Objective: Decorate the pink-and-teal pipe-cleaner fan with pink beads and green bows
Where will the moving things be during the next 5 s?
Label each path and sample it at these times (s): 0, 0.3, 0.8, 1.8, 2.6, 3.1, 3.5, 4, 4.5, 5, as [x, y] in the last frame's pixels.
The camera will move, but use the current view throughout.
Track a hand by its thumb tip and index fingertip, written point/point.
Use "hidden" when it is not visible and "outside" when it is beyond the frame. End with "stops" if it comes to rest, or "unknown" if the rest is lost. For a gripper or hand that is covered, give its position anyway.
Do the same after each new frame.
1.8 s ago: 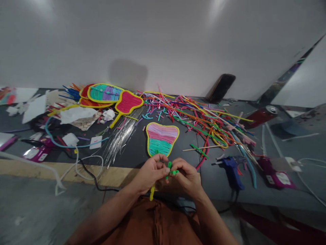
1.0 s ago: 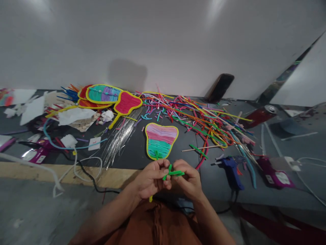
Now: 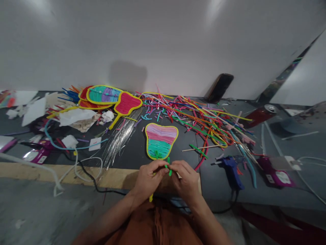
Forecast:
green pipe-cleaner bow: [168, 167] [167, 167] [168, 169] [165, 165] [167, 173] [165, 181] [164, 174] [163, 170] [162, 165] [160, 159]
left hand: [167, 170]/[169, 168] [165, 162]/[163, 165] [164, 160]/[161, 164] [164, 165]/[158, 161] [167, 174]/[164, 176] [160, 183]/[162, 187] [160, 180]/[163, 183] [162, 172]/[161, 175] [161, 167]/[161, 167] [160, 163]/[158, 165]
right hand: [173, 169]/[167, 170] [174, 171]/[165, 171] [168, 171]/[165, 171] [169, 168]/[167, 168] [173, 165]/[170, 169] [167, 172]/[169, 181] [167, 174]/[164, 169] [174, 167]/[169, 162] [171, 169]/[170, 169] [173, 164]/[173, 159]

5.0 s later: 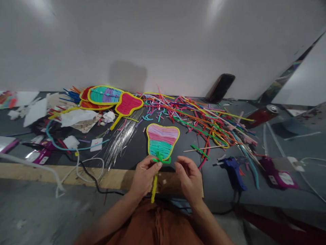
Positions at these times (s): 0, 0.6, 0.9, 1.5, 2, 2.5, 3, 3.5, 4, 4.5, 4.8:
green pipe-cleaner bow: [161, 160] [164, 163] [163, 161] [164, 163] [164, 164] [168, 164] [166, 162] [165, 162] [165, 161] [167, 161] [163, 160]
left hand: [162, 163]/[160, 165] [167, 165]/[166, 166] [166, 166]/[165, 164] [163, 164]/[161, 167] [164, 162]/[161, 167] [167, 163]/[166, 167] [165, 162]/[164, 166] [165, 165]/[163, 170] [164, 159]/[162, 165] [166, 158]/[165, 162] [162, 156]/[161, 159]
right hand: [175, 165]/[175, 160] [171, 163]/[168, 161] [172, 162]/[170, 158] [165, 169]/[167, 174] [168, 168]/[167, 168] [171, 163]/[169, 168] [168, 165]/[166, 165] [172, 161]/[168, 161] [170, 162]/[168, 161] [169, 166]/[167, 168] [168, 165]/[165, 166]

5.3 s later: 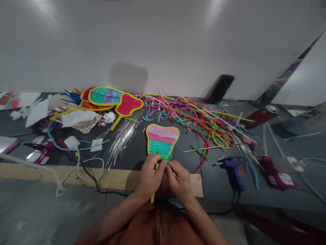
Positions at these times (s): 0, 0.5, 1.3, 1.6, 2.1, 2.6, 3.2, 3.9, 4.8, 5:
left hand: [165, 160]/[164, 164] [167, 160]/[167, 165] [164, 155]/[164, 161] [169, 160]/[168, 161] [169, 163]/[167, 163] [170, 168]/[168, 170] [167, 171]/[164, 177] [169, 164]/[164, 171] [162, 159]/[161, 164] [163, 160]/[162, 166]
right hand: [167, 166]/[162, 169] [172, 160]/[171, 162] [173, 162]/[171, 163] [174, 160]/[171, 159] [174, 160]/[171, 163] [170, 162]/[170, 166] [169, 163]/[166, 164] [173, 158]/[172, 161] [171, 162]/[169, 164] [166, 164]/[167, 169]

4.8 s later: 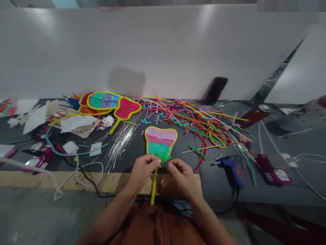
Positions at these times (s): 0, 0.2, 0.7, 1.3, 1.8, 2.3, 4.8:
left hand: [161, 160]/[160, 165] [162, 162]/[161, 167] [163, 164]/[161, 169] [165, 163]/[163, 166] [164, 161]/[164, 163] [166, 163]/[165, 165] [152, 160]/[157, 159]

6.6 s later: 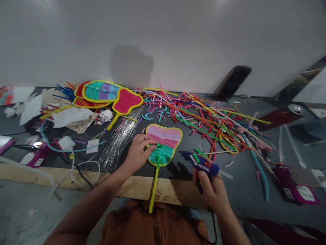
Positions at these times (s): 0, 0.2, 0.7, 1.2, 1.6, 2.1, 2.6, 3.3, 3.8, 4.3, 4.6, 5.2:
pink-and-teal pipe-cleaner fan: [162, 144] [162, 144] [162, 144] [162, 144] [162, 144] [162, 144] [162, 144] [157, 144] [155, 146] [154, 152] [158, 148] [159, 148]
blue hot glue gun: [203, 164] [205, 160] [206, 159] [205, 160] [205, 159] [205, 159] [223, 161] [229, 174] [234, 170] stops
left hand: [155, 146]/[155, 145] [157, 145]/[158, 146] [158, 142]/[158, 141] [151, 147]/[162, 145] [153, 148]/[163, 146] [150, 147]/[151, 142] [156, 180]/[156, 171] [143, 173]/[141, 161] [139, 177]/[146, 160] [136, 187]/[145, 168] [143, 186]/[148, 164] [139, 169]/[139, 158]
right hand: [198, 170]/[194, 170] [206, 163]/[200, 169] [206, 162]/[200, 168] [206, 163]/[200, 169] [206, 163]/[200, 168] [206, 163]/[200, 168] [216, 170]/[219, 157] [226, 170]/[226, 160] [203, 156]/[198, 151] [191, 147]/[185, 142] [191, 136]/[187, 131] [201, 121]/[200, 121]

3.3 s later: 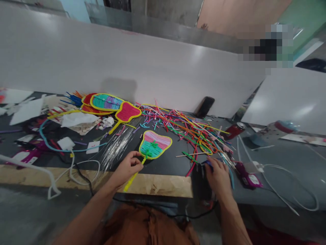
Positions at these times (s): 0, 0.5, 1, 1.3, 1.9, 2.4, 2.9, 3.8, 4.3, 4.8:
short green pipe-cleaner piece: [189, 157] [189, 157] [189, 157] [189, 157] [189, 157] [189, 157] [185, 156] [141, 141] [142, 144] [143, 147]
left hand: [144, 165]/[141, 157] [142, 166]/[146, 156] [138, 175]/[144, 163] [143, 176]/[146, 163] [138, 166]/[138, 157] [139, 165]/[139, 155] [141, 170]/[142, 158] [141, 150]/[139, 155] unknown
right hand: [206, 164]/[205, 158] [189, 156]/[185, 153] [180, 149]/[176, 145] [180, 142]/[177, 138] [187, 131]/[186, 131] [191, 135]/[186, 132] [187, 158]/[187, 159] [190, 117]/[188, 118] [183, 116]/[185, 114] [186, 113]/[185, 114]

